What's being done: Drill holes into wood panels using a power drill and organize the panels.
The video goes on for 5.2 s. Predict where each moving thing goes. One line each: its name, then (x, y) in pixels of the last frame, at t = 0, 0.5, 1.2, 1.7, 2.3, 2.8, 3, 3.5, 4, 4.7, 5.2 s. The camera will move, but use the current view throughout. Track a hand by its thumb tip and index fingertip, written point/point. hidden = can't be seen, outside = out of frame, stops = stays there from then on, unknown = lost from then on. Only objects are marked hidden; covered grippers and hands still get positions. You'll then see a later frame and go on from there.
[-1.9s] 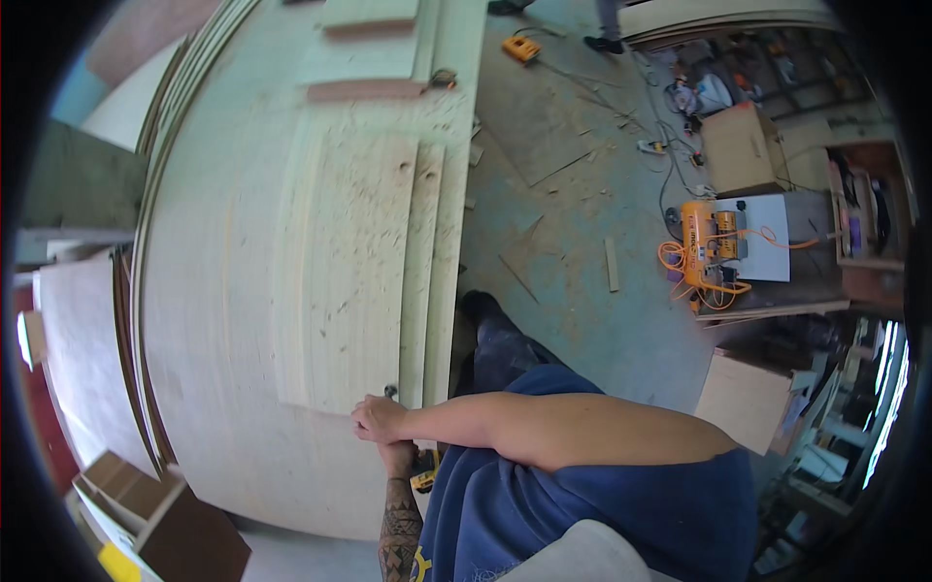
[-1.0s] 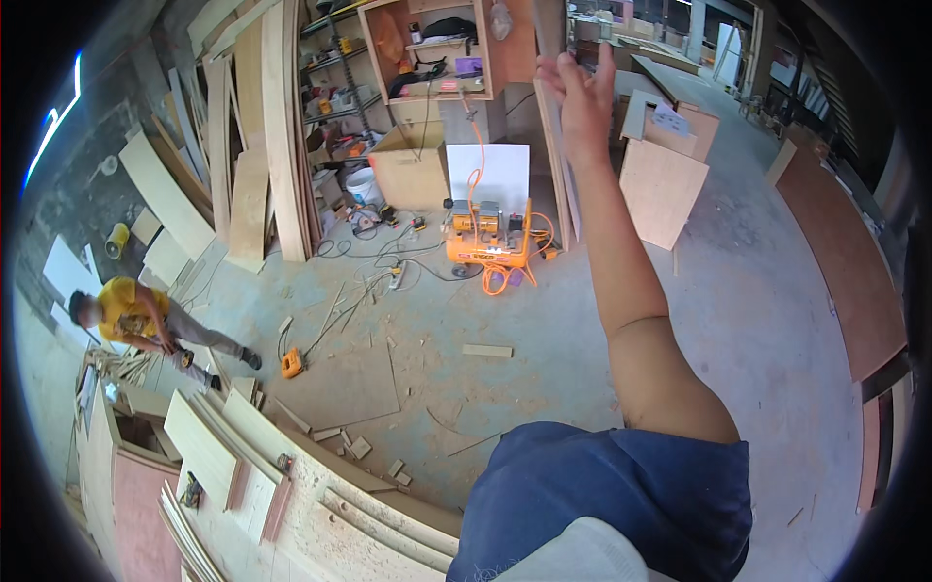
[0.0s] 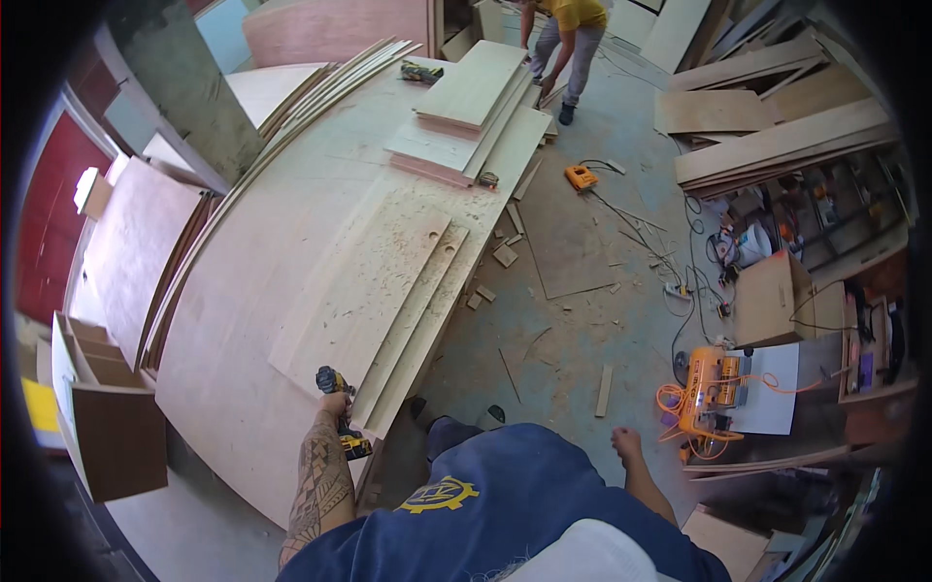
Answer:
yellow and black cordless drill: (339, 403) (334, 396) (328, 391) (369, 419) (421, 360) (421, 313) (417, 313) (457, 340) (513, 396) (500, 460) (493, 489)
left hand: (349, 395)/(349, 397) (346, 392)/(344, 393) (346, 402)/(345, 404) (397, 418)/(393, 425) (439, 362)/(435, 370) (437, 322)/(430, 331) (435, 321)/(428, 331) (478, 339)/(477, 352) (529, 389)/(526, 402) (513, 451)/(514, 460) (495, 475)/(502, 481)
right hand: (611, 426)/(611, 428) (570, 414)/(569, 417) (546, 409)/(549, 413) (585, 369)/(585, 375) (604, 358)/(602, 363) (595, 343)/(593, 351) (597, 318)/(595, 326) (635, 280)/(634, 288) (595, 235)/(594, 242) (589, 292)/(590, 296) (533, 300)/(536, 302)

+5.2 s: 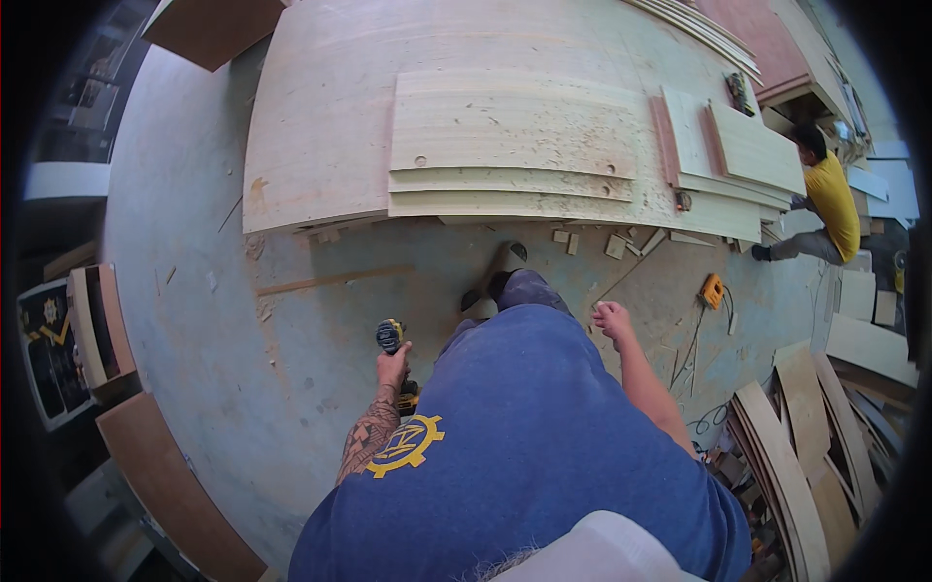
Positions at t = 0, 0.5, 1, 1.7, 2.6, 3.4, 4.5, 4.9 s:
yellow and black cordless drill: (393, 346) (367, 339) (354, 251) (372, 196) (378, 191) stops
left hand: (408, 341)/(405, 350) (386, 339)/(386, 348) (365, 249)/(361, 255) (379, 201)/(375, 203) (389, 200)/(387, 203) stops
right hand: (597, 297)/(595, 301) (558, 220)/(559, 228) (565, 231)/(567, 236) (527, 317)/(526, 328) (541, 305)/(538, 311) (517, 308)/(514, 314) (505, 299)/(501, 305) (504, 297)/(501, 304)

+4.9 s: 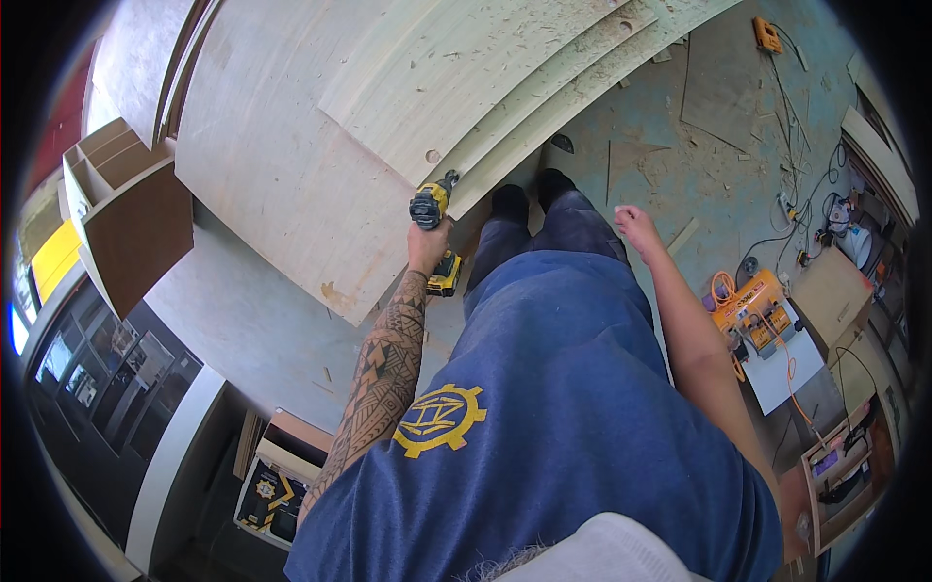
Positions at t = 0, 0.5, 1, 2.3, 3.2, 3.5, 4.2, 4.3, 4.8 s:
right hand: (615, 205)/(615, 208) (454, 188)/(462, 167) (406, 202)/(415, 206) (401, 206)/(409, 206) (414, 201)/(420, 199) (403, 208)/(409, 205) (405, 209)/(412, 207) (403, 206)/(409, 204) (398, 198)/(402, 196)

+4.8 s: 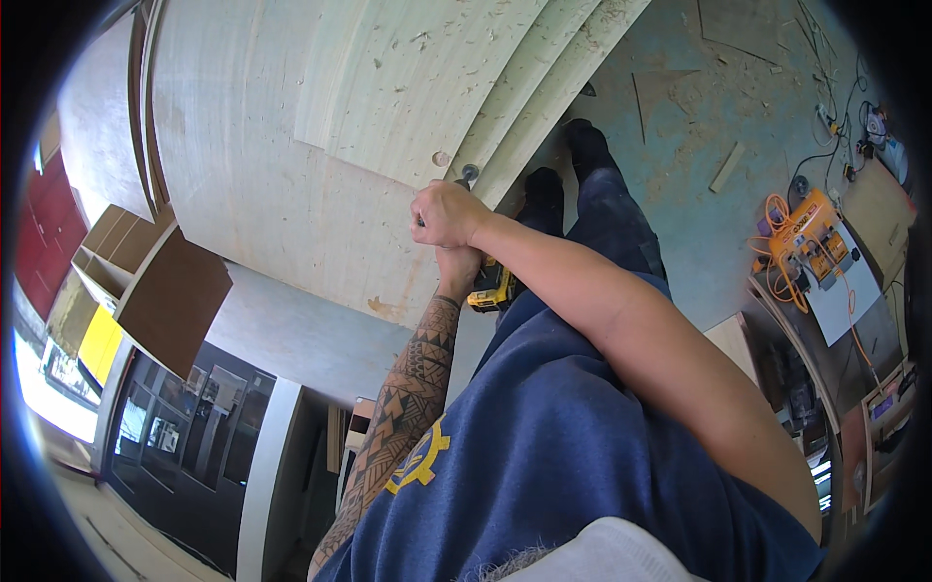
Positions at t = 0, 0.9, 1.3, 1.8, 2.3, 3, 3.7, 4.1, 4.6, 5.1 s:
yellow and black cordless drill: (469, 244) (468, 246) (474, 241) (474, 243) (487, 232) (491, 225) (477, 241) stops
left hand: (478, 224)/(471, 219) (474, 228)/(466, 219) (487, 217)/(481, 203) (495, 220)/(480, 205) (507, 206)/(498, 203) (516, 204)/(508, 197) (501, 215)/(479, 200) (486, 225)/(472, 210) (494, 225)/(485, 210) (498, 227)/(485, 210)
right hand: (415, 223)/(419, 217) (413, 230)/(420, 225) (438, 219)/(445, 212) (427, 216)/(443, 212) (446, 193)/(472, 195) (450, 203)/(464, 203) (427, 222)/(439, 221) (413, 217)/(428, 216) (436, 202)/(453, 205) (431, 208)/(447, 212)

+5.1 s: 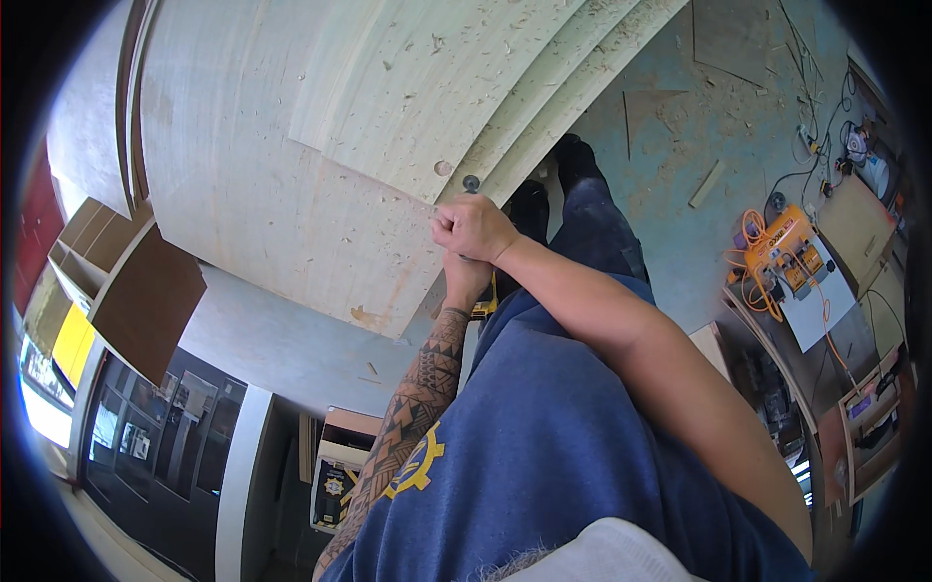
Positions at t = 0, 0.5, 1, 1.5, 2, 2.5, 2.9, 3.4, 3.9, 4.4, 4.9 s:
right hand: (434, 217)/(449, 221) (437, 218)/(452, 221) (428, 215)/(444, 215) (431, 215)/(448, 216) (431, 229)/(450, 231) (441, 217)/(458, 220) (419, 217)/(432, 220) (425, 222)/(437, 223) (422, 233)/(430, 234) (427, 228)/(437, 229) (428, 223)/(441, 224)

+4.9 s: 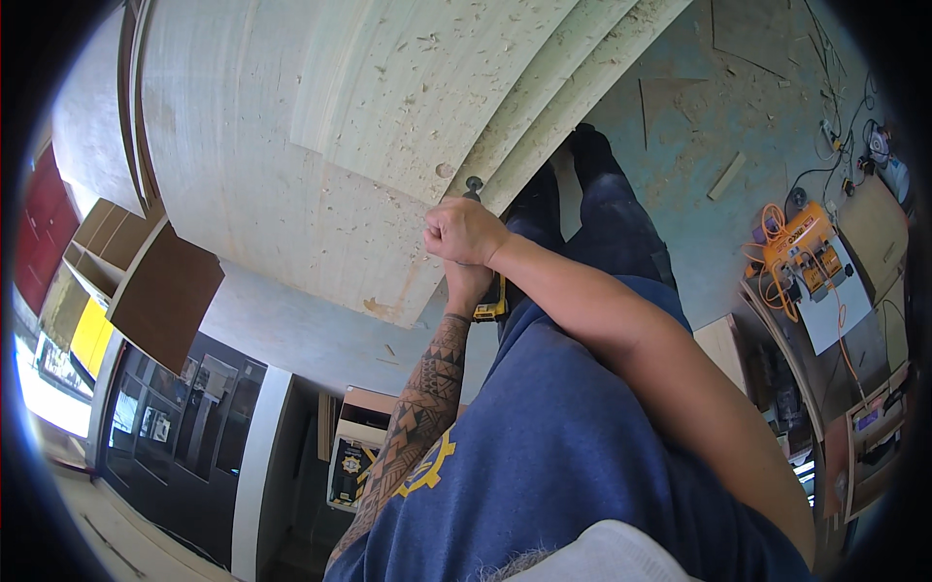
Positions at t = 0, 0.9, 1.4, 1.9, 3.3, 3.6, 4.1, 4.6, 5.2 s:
yellow and black cordless drill: (475, 256) (435, 266) (433, 256) (421, 255) (439, 252) (435, 251) (430, 250) (428, 252) (441, 250)
left hand: (492, 241)/(477, 223) (451, 256)/(426, 231) (451, 242)/(430, 218) (439, 234)/(430, 223) (462, 236)/(451, 214) (457, 242)/(439, 222) (449, 228)/(445, 212) (454, 240)/(436, 216) (464, 232)/(450, 207)
right hand: (429, 231)/(442, 231) (377, 271)/(390, 257) (380, 245)/(395, 239) (363, 220)/(373, 214) (394, 220)/(413, 221) (380, 229)/(394, 229) (384, 204)/(397, 204) (375, 221)/(388, 221) (396, 213)/(412, 213)

